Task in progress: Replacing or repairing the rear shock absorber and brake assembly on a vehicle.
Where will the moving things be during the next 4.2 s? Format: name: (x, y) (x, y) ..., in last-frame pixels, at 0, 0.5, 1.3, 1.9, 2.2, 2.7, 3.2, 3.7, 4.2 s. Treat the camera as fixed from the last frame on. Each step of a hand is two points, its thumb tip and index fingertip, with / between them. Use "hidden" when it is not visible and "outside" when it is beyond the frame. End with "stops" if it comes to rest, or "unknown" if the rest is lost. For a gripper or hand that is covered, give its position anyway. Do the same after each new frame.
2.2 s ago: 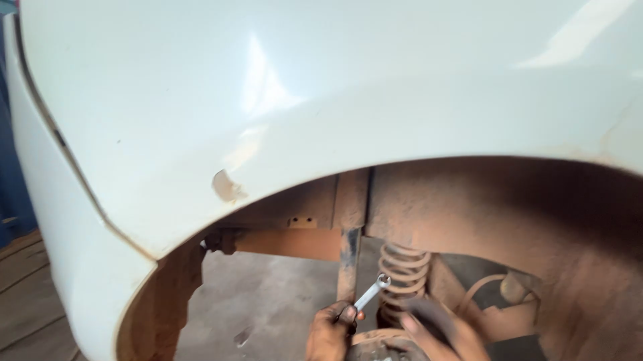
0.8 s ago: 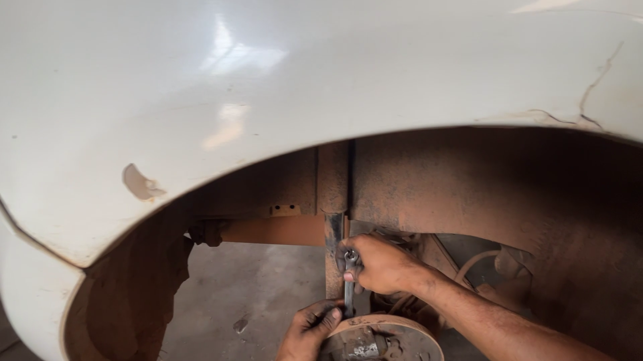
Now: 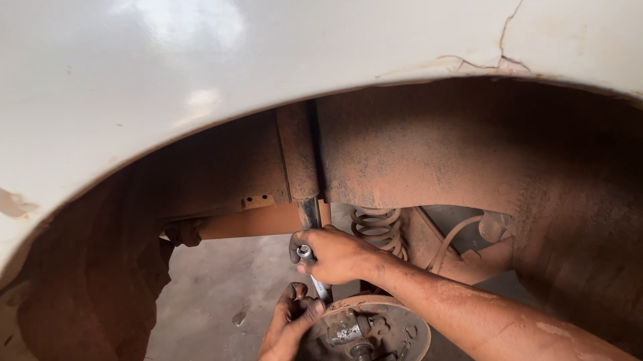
silver flare nut wrench: (315, 279) (310, 282) (307, 277) (321, 264) (326, 271) (320, 275) (306, 276) (320, 263) (313, 271)
left hand: (322, 307)/(312, 290) (340, 332)/(314, 285) (342, 325)/(312, 282) (339, 318)/(310, 285) (343, 322)/(315, 278) (340, 321)/(314, 284) stops
right hand: (306, 270)/(300, 258) (286, 274)/(286, 267) (290, 261)/(283, 246) (306, 249)/(300, 232) (311, 260)/(310, 246) (304, 271)/(296, 248) (290, 273)/(279, 258) (302, 253)/(298, 242) (288, 261)/(285, 248)

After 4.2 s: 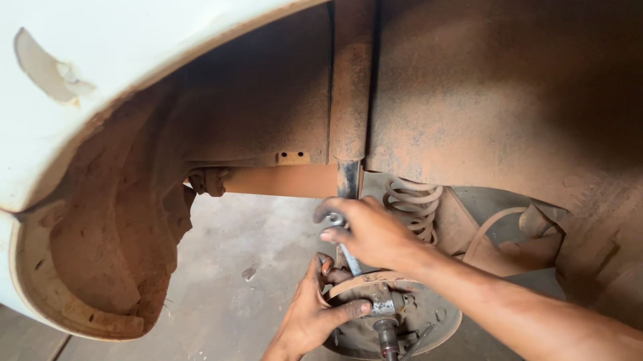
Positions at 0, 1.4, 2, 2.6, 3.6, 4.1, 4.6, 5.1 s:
silver flare nut wrench: (348, 251) (336, 248) (354, 233) (391, 220) (404, 201) (408, 210) (413, 224) (414, 226)
left hand: (367, 307)/(340, 271) (364, 306)/(335, 247) (365, 307)/(357, 261) (353, 259)/(361, 254) (341, 271)/(372, 263) (350, 272)/(364, 267) (346, 264)/(368, 268) (339, 258)/(368, 270)
right hand: (321, 237)/(319, 222) (314, 231)/(310, 222) (335, 209)/(331, 206) (374, 194)/(366, 192) (389, 173)/(378, 167) (389, 186)/(379, 184) (394, 202)/(384, 197) (394, 205)/(384, 202)

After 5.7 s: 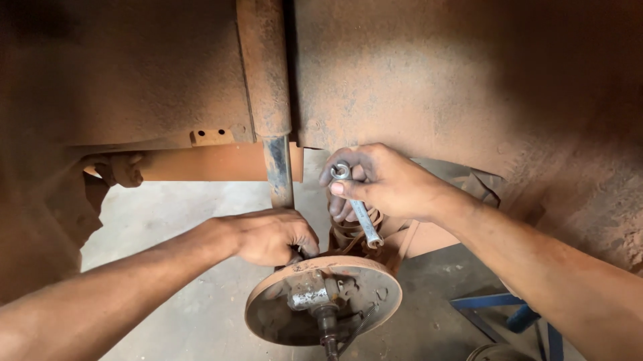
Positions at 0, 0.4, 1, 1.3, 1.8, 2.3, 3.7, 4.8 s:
silver flare nut wrench: (358, 208) (355, 210) (362, 215) (365, 216) (345, 216) (352, 211) (304, 217) (304, 226)
left hand: (293, 257)/(319, 253) (295, 255)/(312, 258) (292, 269)/(301, 264) (291, 270)/(300, 266) (295, 264)/(308, 252) (296, 261)/(303, 252) (297, 267)/(290, 271) (292, 281)/(303, 280)
right hand: (333, 185)/(325, 184) (330, 191)/(321, 188) (338, 193)/(327, 188) (342, 195)/(330, 189) (327, 191)/(316, 186) (334, 186)/(326, 179) (288, 195)/(281, 191) (293, 205)/(288, 201)

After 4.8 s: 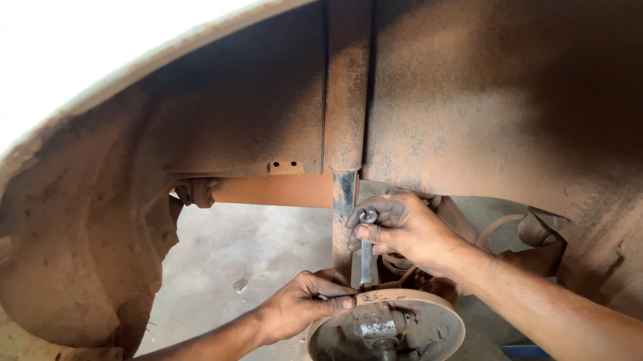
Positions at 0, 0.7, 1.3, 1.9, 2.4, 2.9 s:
silver flare nut wrench: (367, 254) (365, 255) (357, 263) (338, 262) (342, 277) (358, 257)
left hand: (352, 305)/(359, 306) (348, 291)/(342, 290) (341, 290)/(350, 298) (352, 324)/(360, 296) (359, 315)/(360, 289) (361, 321)/(364, 301)
right hand: (358, 232)/(351, 228) (360, 234)/(353, 227) (346, 246)/(339, 234) (314, 247)/(312, 230) (328, 258)/(328, 244) (334, 245)/(339, 232)

